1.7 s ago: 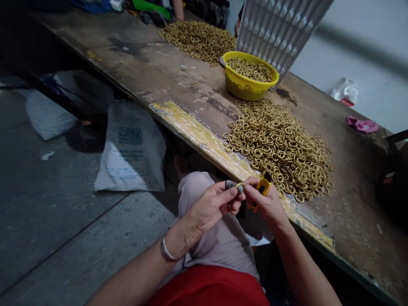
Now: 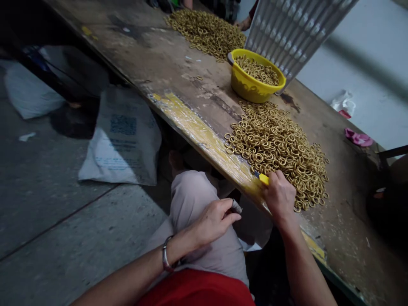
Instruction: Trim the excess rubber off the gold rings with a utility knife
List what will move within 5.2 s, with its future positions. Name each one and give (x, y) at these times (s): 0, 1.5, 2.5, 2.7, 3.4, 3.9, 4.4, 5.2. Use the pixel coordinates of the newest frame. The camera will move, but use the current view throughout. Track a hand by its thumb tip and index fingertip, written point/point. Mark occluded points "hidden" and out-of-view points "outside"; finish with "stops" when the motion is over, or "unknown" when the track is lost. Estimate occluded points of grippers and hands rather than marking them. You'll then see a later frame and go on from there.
yellow utility knife: (263, 179) (275, 187) (269, 186) (300, 192) (282, 195) (278, 195) (256, 195) (289, 194)
left hand: (239, 215)/(236, 217) (247, 237)/(248, 242) (267, 222)/(264, 225) (281, 220)/(278, 218) (250, 170)/(254, 164) (256, 154)/(248, 148) (244, 183)/(247, 183) (249, 182)/(248, 184)
right hand: (269, 182)/(266, 180) (270, 186)/(265, 186) (272, 188)/(266, 185) (293, 189)/(289, 185) (284, 203)/(280, 184) (281, 195)/(278, 185) (262, 197)/(255, 190) (272, 188)/(265, 189)

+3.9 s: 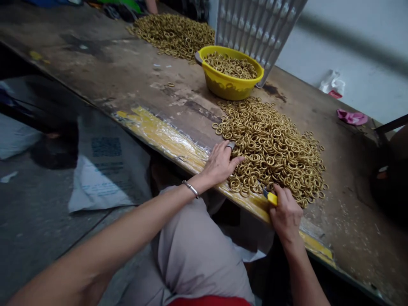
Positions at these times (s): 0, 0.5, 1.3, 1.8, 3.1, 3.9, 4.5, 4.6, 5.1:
yellow utility knife: (272, 199) (248, 204) (279, 202) (256, 252) (246, 200) (253, 240) (249, 249) (243, 246) (246, 209)
gold ring: hidden hidden hidden (227, 251) (241, 244) hidden hidden hidden hidden
left hand: (241, 159)/(233, 152) (231, 195)/(235, 193) (234, 195)/(234, 197) (224, 265)/(226, 253) (244, 257)/(235, 249) (236, 244)/(231, 241) (235, 250)/(230, 252) (234, 248)/(229, 252) (228, 251)/(226, 262)
right hand: (276, 199)/(271, 188) (255, 205)/(246, 199) (258, 199)/(253, 200) (233, 248)/(224, 248) (253, 203)/(247, 204) (246, 235)/(238, 234) (245, 242)/(233, 236) (246, 242)/(234, 234) (257, 213)/(251, 212)

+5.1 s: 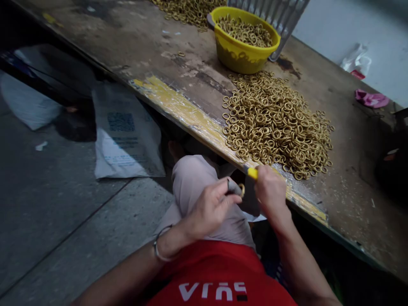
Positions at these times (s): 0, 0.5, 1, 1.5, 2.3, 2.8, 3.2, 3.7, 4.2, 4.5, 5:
yellow utility knife: (252, 173) (253, 161) (279, 157) (284, 166) (279, 181) (273, 185) (271, 188) (265, 188) (256, 184) (243, 182) (242, 183)
gold ring: hidden hidden hidden hidden (256, 180) (250, 185) (249, 183) (245, 187) (238, 181) (230, 177) (229, 180)
left hand: (238, 195)/(237, 202) (241, 193)/(235, 194) (247, 194)/(240, 197) (254, 201)/(254, 198) (256, 188)/(251, 181) (244, 186)/(243, 187) (242, 185)/(237, 192) (242, 181)/(239, 188) (233, 179)/(230, 187) (228, 175)/(224, 182) (227, 177)/(222, 186)
right hand: (263, 177)/(257, 177) (252, 160)/(249, 162) (263, 154)/(266, 165) (270, 160)/(270, 170) (261, 176)/(260, 185) (256, 180)/(253, 186) (253, 183)/(253, 190) (248, 184)/(251, 193) (240, 181)/(244, 188) (231, 178)/(235, 180) (230, 181)/(234, 184)

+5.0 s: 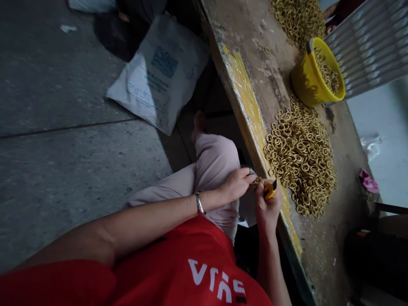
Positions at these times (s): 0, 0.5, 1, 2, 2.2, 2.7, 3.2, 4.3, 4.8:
yellow utility knife: (270, 190) (274, 195) (271, 200) (276, 199) (277, 198) (279, 196) (258, 203) (277, 201) (272, 207)
gold ring: (258, 181) (257, 183) (255, 183) (257, 186) (257, 186) (258, 198) (262, 193) hidden hidden
gold ring: hidden hidden hidden (247, 182) (230, 180) (238, 191) (243, 192) (252, 196) (252, 195)
gold ring: hidden hidden hidden hidden (235, 181) hidden hidden (247, 193) (243, 192)
left hand: (255, 178)/(250, 183) (254, 173)/(253, 177) (258, 188)/(252, 186) (250, 174)/(247, 178) (249, 172)/(245, 178) (254, 201)/(257, 200) (261, 200)/(255, 196) (256, 200)/(258, 195) (254, 198)/(249, 194)

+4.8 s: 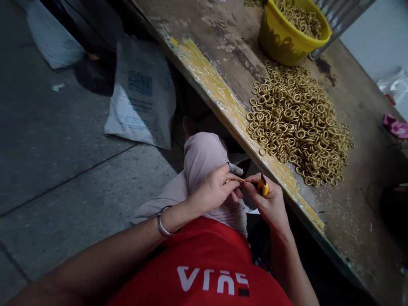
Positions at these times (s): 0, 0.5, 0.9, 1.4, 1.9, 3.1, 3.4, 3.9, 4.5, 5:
yellow utility knife: (264, 187) (271, 190) (253, 190) (285, 170) (279, 187) (267, 182) (270, 187) (252, 192) (261, 157) (280, 171)
gold ring: (240, 180) (248, 184) (250, 180) (258, 189) hidden hidden hidden hidden hidden hidden
gold ring: (229, 180) hidden hidden hidden (238, 183) (248, 180) (246, 179) (249, 181) hidden hidden
left hand: (243, 183)/(237, 181) (250, 191)/(244, 191) (249, 186)/(244, 188) (255, 197)/(251, 198) (243, 182)/(250, 175) (242, 185)/(241, 188) (245, 184)/(244, 185) (244, 185)/(242, 190) (249, 193)/(246, 191) (255, 171)/(252, 173)
right hand: (246, 183)/(244, 188) (255, 184)/(250, 187) (255, 188)/(249, 181) (283, 169)/(279, 168) (263, 179)/(258, 180) (251, 177)/(250, 188) (255, 180)/(252, 188) (253, 186)/(250, 187) (264, 159)/(259, 155) (259, 168)/(256, 171)

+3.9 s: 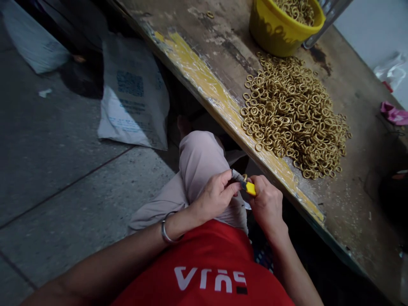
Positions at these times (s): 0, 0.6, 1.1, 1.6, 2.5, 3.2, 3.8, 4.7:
yellow utility knife: (250, 189) (258, 153) (276, 166) (256, 182) (271, 146) (269, 172) (251, 186) (263, 179)
left hand: (240, 183)/(239, 187) (247, 189)/(243, 189) (251, 167)/(248, 170) (252, 178)/(246, 181) (255, 196)/(252, 182) (247, 177)/(242, 177) (251, 184)/(242, 183) (236, 188)/(237, 184)
right hand: (251, 183)/(247, 184) (261, 155)/(255, 151) (255, 165)/(253, 167) (259, 183)/(250, 174) (272, 147)/(268, 146) (253, 167)/(254, 177) (255, 186)/(248, 181) (242, 180)/(238, 178)

